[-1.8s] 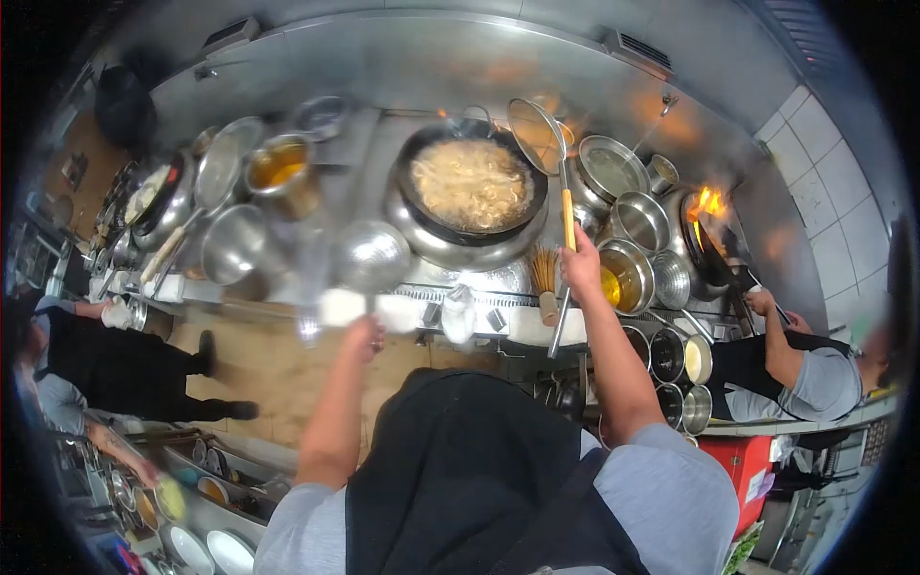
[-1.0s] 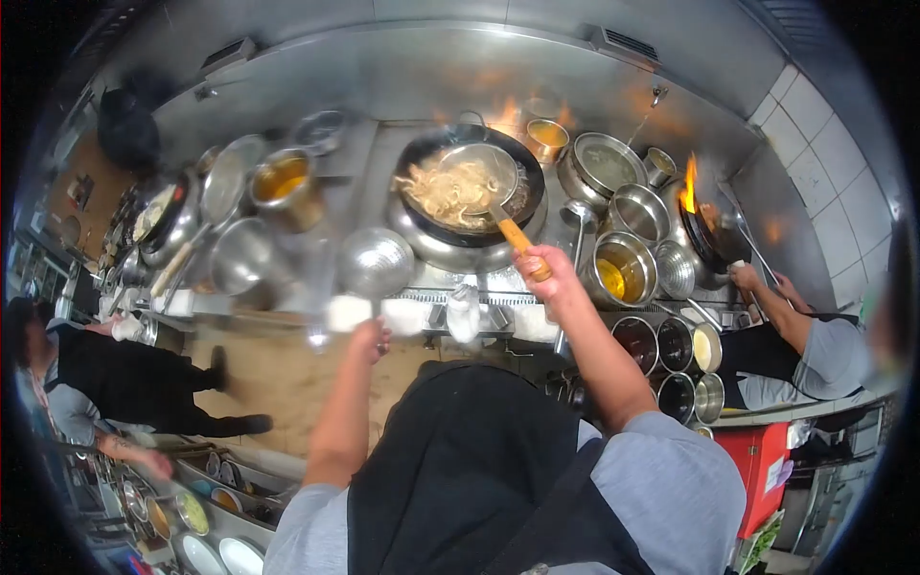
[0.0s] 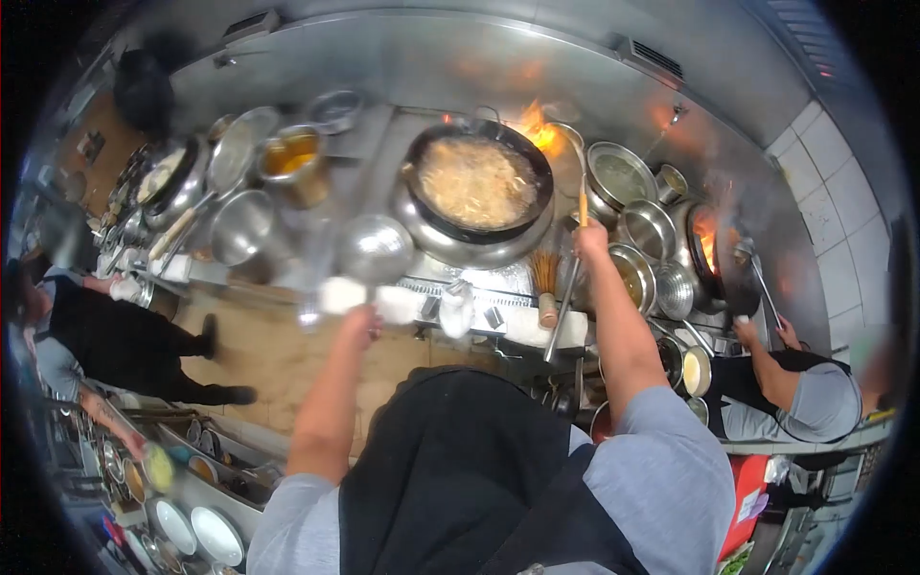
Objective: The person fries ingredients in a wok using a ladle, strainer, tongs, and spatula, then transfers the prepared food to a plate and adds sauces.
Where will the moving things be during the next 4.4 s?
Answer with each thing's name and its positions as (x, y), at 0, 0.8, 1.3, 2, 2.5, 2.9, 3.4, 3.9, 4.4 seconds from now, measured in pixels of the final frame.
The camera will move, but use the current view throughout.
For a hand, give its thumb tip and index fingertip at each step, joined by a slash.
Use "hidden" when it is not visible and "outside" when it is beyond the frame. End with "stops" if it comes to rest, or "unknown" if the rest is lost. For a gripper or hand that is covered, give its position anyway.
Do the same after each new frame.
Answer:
wire mesh strainer with wooden handle: (575, 155) (475, 138) (529, 165) (541, 155) (529, 146) (510, 163) (459, 163) (460, 169) (482, 161)
perforated steel skimmer ladle: (375, 252) (375, 181) (370, 152) (411, 121) (368, 244) (376, 253) stops
left hand: (373, 305)/(376, 310) (380, 225)/(379, 233) (367, 215)/(363, 216) (379, 205)/(365, 175) (365, 298)/(367, 298) (372, 306)/(376, 305) (351, 321)/(359, 325) (323, 312)/(322, 308) (346, 321)/(342, 315)
right hand: (575, 233)/(576, 220) (516, 293)/(530, 253) (541, 319)/(558, 285) (553, 302)/(568, 267) (532, 264)/(549, 233) (523, 249)/(530, 233) (505, 284)/(512, 253) (494, 298)/(512, 262) (512, 279)/(524, 248)

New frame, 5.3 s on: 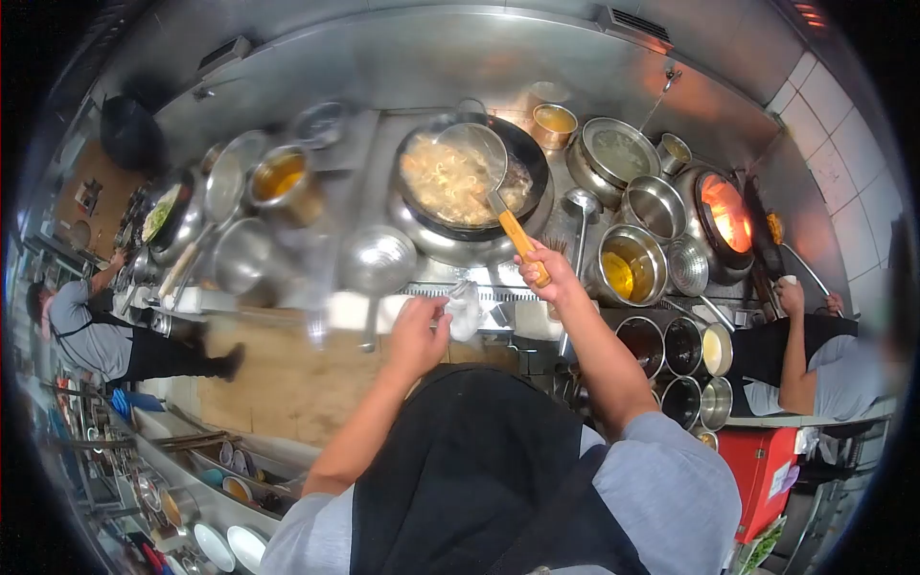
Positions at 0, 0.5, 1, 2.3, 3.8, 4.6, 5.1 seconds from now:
wire mesh strainer with wooden handle: (476, 165) (499, 146) (506, 141) outside (487, 180) (443, 171) (530, 131)
perforated steel skimmer ladle: (378, 262) (378, 262) (378, 262) (365, 227) (367, 268) (361, 259) (377, 253)
left hand: (446, 317)/(443, 304) (426, 326)/(422, 327) (362, 323)/(355, 325) (361, 323)/(365, 319) (355, 340)/(359, 340) (348, 336)/(350, 333) (370, 334)/(371, 331)
right hand: (529, 254)/(520, 234) (556, 269)/(559, 234) (545, 240)/(550, 209) (592, 90)/(615, 66) (503, 264)/(504, 252) (489, 291)/(505, 253) (560, 243)/(569, 209)

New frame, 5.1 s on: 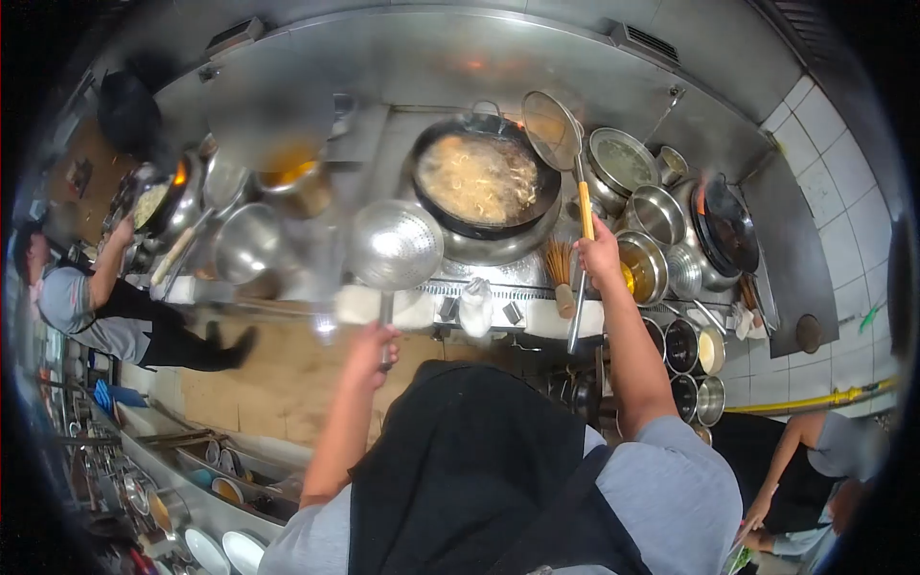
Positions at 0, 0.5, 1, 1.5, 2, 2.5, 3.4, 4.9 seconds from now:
wire mesh strainer with wooden handle: (555, 137) (482, 162) (505, 137) (554, 139) (480, 151) (506, 197) (476, 168) (502, 205)
perforated steel skimmer ladle: (395, 246) (388, 257) (398, 251) (398, 254) (386, 263) (395, 263) (411, 263) (381, 256)
left hand: (391, 327)/(390, 325) (396, 334)/(396, 333) (399, 329)/(401, 331) (397, 333)/(398, 331) (388, 339)/(388, 339) (394, 337)/(395, 338) (409, 334)/(410, 336) (398, 316)/(403, 317)
right hand: (578, 244)/(586, 213) (547, 247)/(532, 232) (565, 272)/(564, 230) (576, 261)/(586, 229) (546, 266)/(545, 233) (548, 319)/(552, 283) (539, 279)/(536, 243) (498, 317)/(488, 296)

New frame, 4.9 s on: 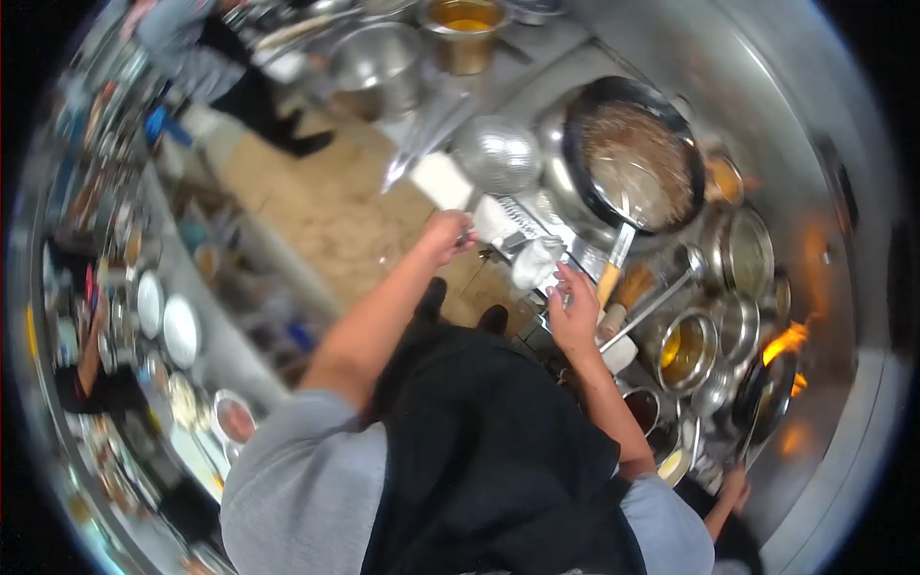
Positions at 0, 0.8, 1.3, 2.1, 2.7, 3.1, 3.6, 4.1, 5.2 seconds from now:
long steel tongs: (421, 141) (427, 104) (402, 143) (586, 262) (685, 241) (661, 221) (701, 194) (638, 198) (686, 177)
small steel bowl of pale raw meat: hidden (290, 479) (295, 465) (492, 204) (574, 183) (551, 168) (512, 155) (526, 162) (511, 136)
left hand: (467, 214)/(470, 219) (285, 411)/(290, 405) (324, 467)/(324, 465) (462, 232)/(457, 230) (542, 201)/(541, 193) (526, 191)/(524, 185) (499, 181)/(500, 170) (495, 183)/(487, 185) (496, 164)/(493, 160)
right hand: (554, 291)/(561, 265) (418, 130)/(411, 143) (374, 195)/(374, 201) (645, 309)/(648, 279) (733, 311)/(745, 274) (718, 289)/(728, 259) (750, 274)/(759, 244) (698, 268)/(706, 234) (723, 239)/(735, 208)

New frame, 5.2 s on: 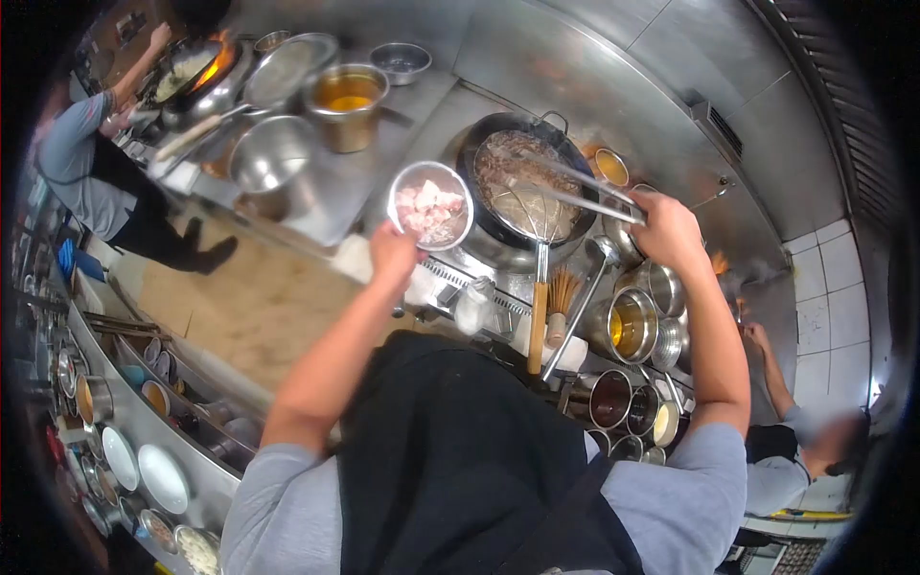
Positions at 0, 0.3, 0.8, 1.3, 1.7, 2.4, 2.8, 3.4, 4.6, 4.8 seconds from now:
long steel tongs: (582, 188) (554, 218) (573, 161) (575, 149) (585, 173) (545, 177) (535, 182) (525, 187) (544, 178) (559, 163)
small steel bowl of pale raw meat: (430, 206) (449, 201) (427, 204) (390, 213) (424, 195) (439, 198) (459, 186) (447, 185) (430, 191) (430, 188)
left hand: (417, 233)/(414, 230) (431, 224)/(429, 221) (410, 226)/(411, 216) (373, 236)/(374, 227) (410, 221)/(406, 217) (425, 215)/(429, 207) (436, 208)/(431, 211) (422, 205)/(425, 201) (414, 209)/(416, 197) (409, 208)/(412, 197)
right hand: (630, 227)/(631, 199) (621, 250)/(620, 227) (619, 194)/(622, 184) (605, 170)/(610, 167) (639, 205)/(632, 182) (590, 203)/(593, 194) (596, 212)/(592, 187) (593, 215)/(589, 192) (596, 204)/(593, 193) (611, 203)/(608, 178)

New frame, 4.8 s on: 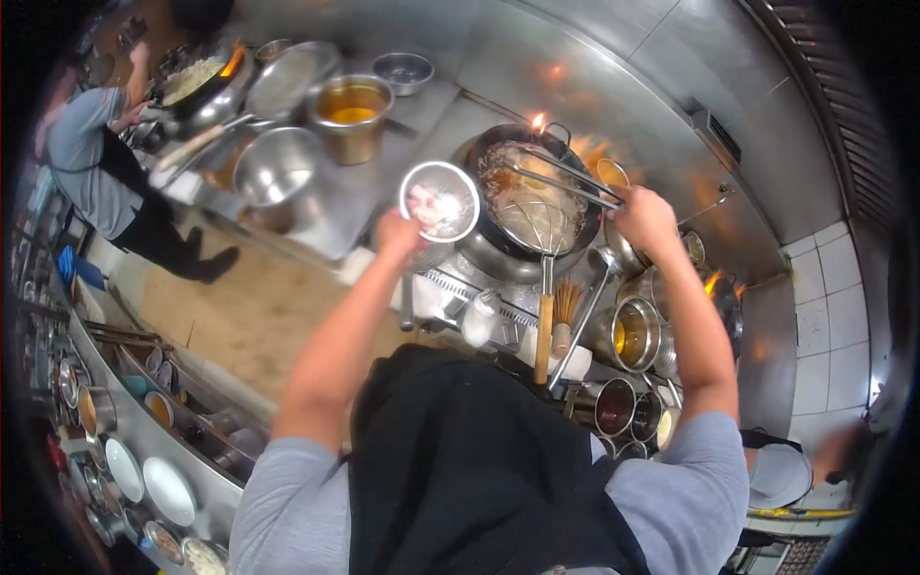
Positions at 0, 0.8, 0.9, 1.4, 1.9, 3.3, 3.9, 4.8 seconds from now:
long steel tongs: (566, 178) (553, 180) (555, 172) (554, 176) (455, 247) (555, 220) (518, 230) (531, 218)
small steel bowl of pale raw meat: (438, 203) (431, 216) (429, 211) (422, 203) (341, 226) (426, 221) (428, 194) (428, 193)
left hand: (418, 222)/(420, 211) (412, 228)/(416, 224) (411, 229)/(414, 222) (399, 224)/(398, 211) (329, 253)/(326, 241) (406, 243)/(404, 230) (411, 225)/(402, 228) (412, 221)/(405, 228)
right hand: (617, 217)/(614, 193) (598, 206)/(600, 199) (606, 206)/(606, 191) (599, 205)/(599, 199) (498, 262)/(498, 261) (613, 259)/(611, 236) (587, 264)/(584, 229) (588, 254)/(584, 220)

